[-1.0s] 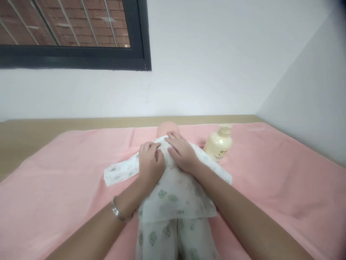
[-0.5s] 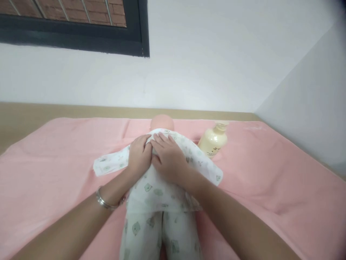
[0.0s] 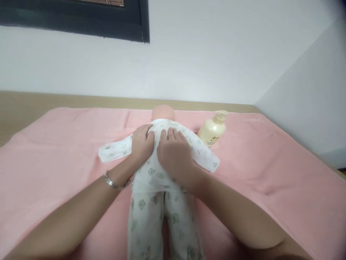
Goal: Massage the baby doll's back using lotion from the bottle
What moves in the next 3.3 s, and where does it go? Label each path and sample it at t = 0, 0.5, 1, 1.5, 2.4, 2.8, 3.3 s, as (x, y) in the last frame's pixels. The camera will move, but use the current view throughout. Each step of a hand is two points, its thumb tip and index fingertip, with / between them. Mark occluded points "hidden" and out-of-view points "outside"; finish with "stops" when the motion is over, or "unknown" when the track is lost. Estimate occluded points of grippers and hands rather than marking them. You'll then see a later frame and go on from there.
left hand: (151, 132)/(155, 127) (152, 133)/(155, 128) (164, 143)/(165, 129) (163, 141)/(164, 133) (160, 134)/(158, 129) (160, 134)/(159, 125) (160, 134)/(156, 126)
right hand: (163, 143)/(164, 130) (160, 140)/(163, 126) (167, 129)/(167, 123) (168, 131)/(166, 123) (169, 133)/(169, 132) (168, 133)/(167, 124) (168, 134)/(166, 124)

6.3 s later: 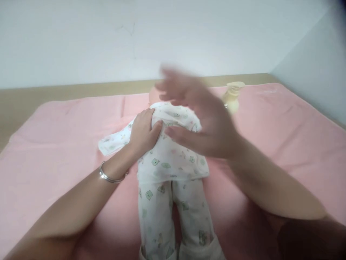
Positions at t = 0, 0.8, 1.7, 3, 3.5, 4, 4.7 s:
left hand: (160, 120)/(158, 111) (154, 118)/(157, 112) (161, 125)/(158, 112) (157, 125)/(156, 113) (157, 122)/(158, 115) (157, 118)/(159, 119) (159, 122)/(163, 123)
right hand: (168, 116)/(162, 105) (161, 132)/(157, 117) (169, 116)/(168, 104) (164, 120)/(159, 108) (165, 119)/(167, 111) (164, 124)/(171, 119) (168, 124)/(171, 124)

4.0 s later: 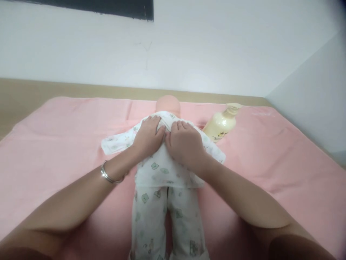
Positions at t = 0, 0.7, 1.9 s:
left hand: (162, 125)/(164, 126) (164, 128)/(166, 130) (159, 127)/(159, 118)
right hand: (168, 131)/(174, 128) (172, 132)/(174, 133) (173, 127)/(170, 111)

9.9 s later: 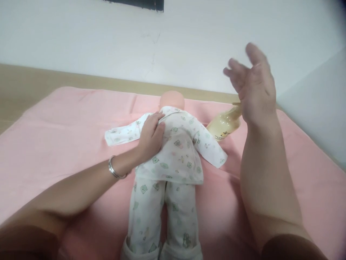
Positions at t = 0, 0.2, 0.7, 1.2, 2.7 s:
left hand: (162, 123)/(166, 116) (163, 122)/(166, 116) (209, 103)/(215, 110) (211, 83)/(224, 88) (113, 43)/(148, 29)
right hand: (259, 65)/(246, 47) (245, 66)/(229, 61) (223, 84)/(220, 72) (228, 86)/(222, 74) (218, 97)/(219, 91)

